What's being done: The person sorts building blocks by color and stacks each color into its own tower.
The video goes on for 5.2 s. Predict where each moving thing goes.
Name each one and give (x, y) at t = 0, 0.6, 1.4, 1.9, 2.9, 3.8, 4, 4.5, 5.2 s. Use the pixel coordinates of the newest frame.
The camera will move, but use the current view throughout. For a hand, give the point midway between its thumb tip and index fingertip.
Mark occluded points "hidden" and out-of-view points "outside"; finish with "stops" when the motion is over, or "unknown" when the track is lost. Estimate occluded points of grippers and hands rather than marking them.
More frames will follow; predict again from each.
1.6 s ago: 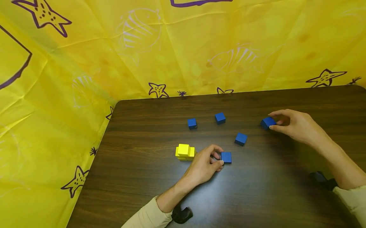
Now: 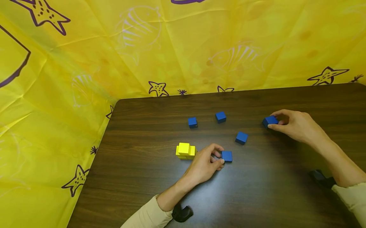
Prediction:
blue cube: (270, 122) (272, 121) (273, 123) (271, 125) (264, 135) (255, 149) (253, 150) (248, 154) (242, 156)
right hand: (270, 120) (272, 121) (273, 123) (271, 125) (264, 136) (254, 150) (252, 152) (248, 157) (242, 159)

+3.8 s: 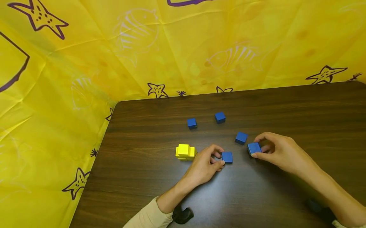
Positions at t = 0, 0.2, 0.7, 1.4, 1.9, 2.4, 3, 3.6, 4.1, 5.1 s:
blue cube: (254, 149) (253, 150) (247, 154) (242, 156) (239, 157) stops
right hand: (253, 151) (252, 153) (247, 157) (241, 159) (237, 159) (236, 159) (237, 159) (242, 149) (245, 144) (244, 136)

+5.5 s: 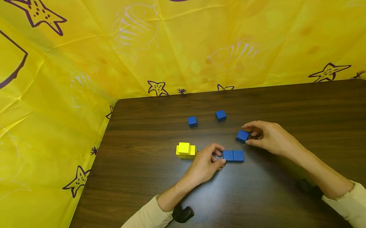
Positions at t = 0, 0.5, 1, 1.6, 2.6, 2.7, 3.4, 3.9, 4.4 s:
blue cube: (242, 136) (242, 136) (242, 136) (244, 136) (243, 140) (243, 140) (239, 146) (234, 151) (231, 152)
right hand: (244, 135) (242, 137) (242, 137) (243, 137) (241, 140) (241, 140) (236, 146) (233, 152) (231, 155)

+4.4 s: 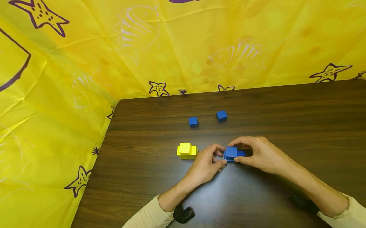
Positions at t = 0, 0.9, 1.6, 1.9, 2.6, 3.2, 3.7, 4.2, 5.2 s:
right hand: (232, 155) (230, 157) (231, 153) (234, 144) (235, 134) (234, 128) (232, 123) (229, 117) (224, 113)

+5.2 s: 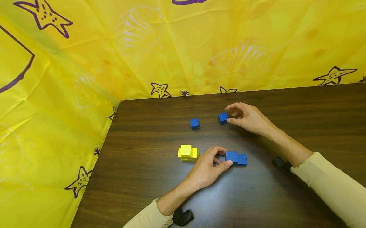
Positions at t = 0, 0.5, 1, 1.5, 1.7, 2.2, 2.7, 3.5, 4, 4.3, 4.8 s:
blue cube: (224, 118) (223, 118) (223, 117) (223, 118) (223, 119) (224, 118) (229, 118) (235, 125) (238, 132) (241, 138) (243, 146)
right hand: (226, 115) (222, 116) (221, 118) (222, 119) (222, 119) (222, 119) (227, 118) (234, 126) (237, 133) (239, 139) (242, 147)

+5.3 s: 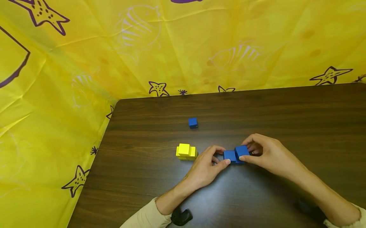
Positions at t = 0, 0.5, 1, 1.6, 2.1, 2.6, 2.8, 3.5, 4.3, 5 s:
right hand: (239, 154) (239, 157) (238, 159) (237, 159) (238, 155) (241, 145) (240, 140) (234, 131) (222, 122) (212, 120)

